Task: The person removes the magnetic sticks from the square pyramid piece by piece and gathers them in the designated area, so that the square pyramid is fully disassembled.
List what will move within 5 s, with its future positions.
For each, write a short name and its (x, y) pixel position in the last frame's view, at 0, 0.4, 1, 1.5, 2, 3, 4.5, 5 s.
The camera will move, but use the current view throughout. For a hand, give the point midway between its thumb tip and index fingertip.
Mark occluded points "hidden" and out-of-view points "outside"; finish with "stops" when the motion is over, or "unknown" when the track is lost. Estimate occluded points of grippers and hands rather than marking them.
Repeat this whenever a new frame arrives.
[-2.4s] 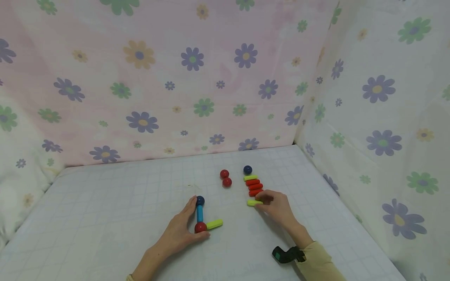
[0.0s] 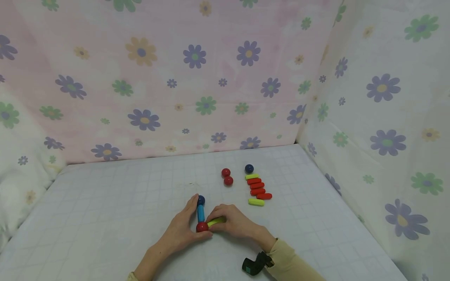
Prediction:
yellow magnetic stick: (216, 222) (216, 222) (241, 212) (252, 208) stops
dark blue magnetic ball: (201, 201) (200, 200) (200, 200) hidden hidden (200, 199) (223, 204) (224, 204)
light blue magnetic stick: (201, 214) (200, 213) (200, 212) hidden hidden (200, 213) (209, 208) (210, 209)
red magnetic ball: (202, 227) (202, 227) (201, 226) hidden hidden (201, 227) (196, 210) (196, 211)
right hand: (210, 227) (210, 227) (237, 215) (251, 210) (251, 210) (213, 196) (222, 206) (223, 206)

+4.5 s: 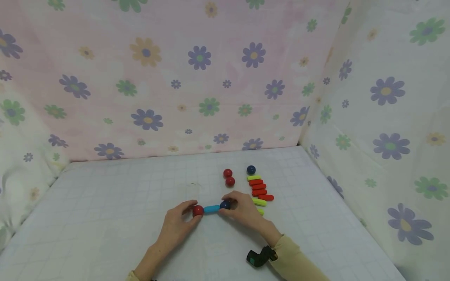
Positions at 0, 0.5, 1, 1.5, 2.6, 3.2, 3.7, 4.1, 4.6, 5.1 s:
dark blue magnetic ball: (226, 205) (226, 205) (224, 196) (211, 184) stops
light blue magnetic stick: (212, 209) (212, 209) (212, 210) (212, 209) (212, 209) (209, 211) (212, 210) (211, 212) (216, 212) (228, 207)
right hand: (224, 207) (225, 207) (223, 197) (210, 185) (213, 184) (210, 203) (208, 211) (206, 214) (212, 214) (225, 208)

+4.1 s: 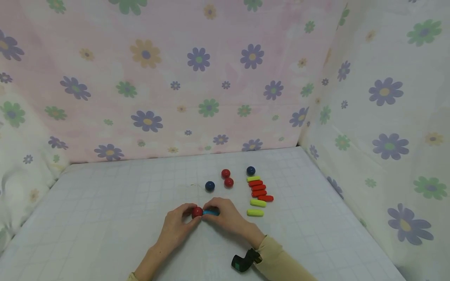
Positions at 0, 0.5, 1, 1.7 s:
light blue magnetic stick: (211, 212) (215, 212) (227, 208) hidden
right hand: (205, 215) (212, 214) (225, 209) unknown

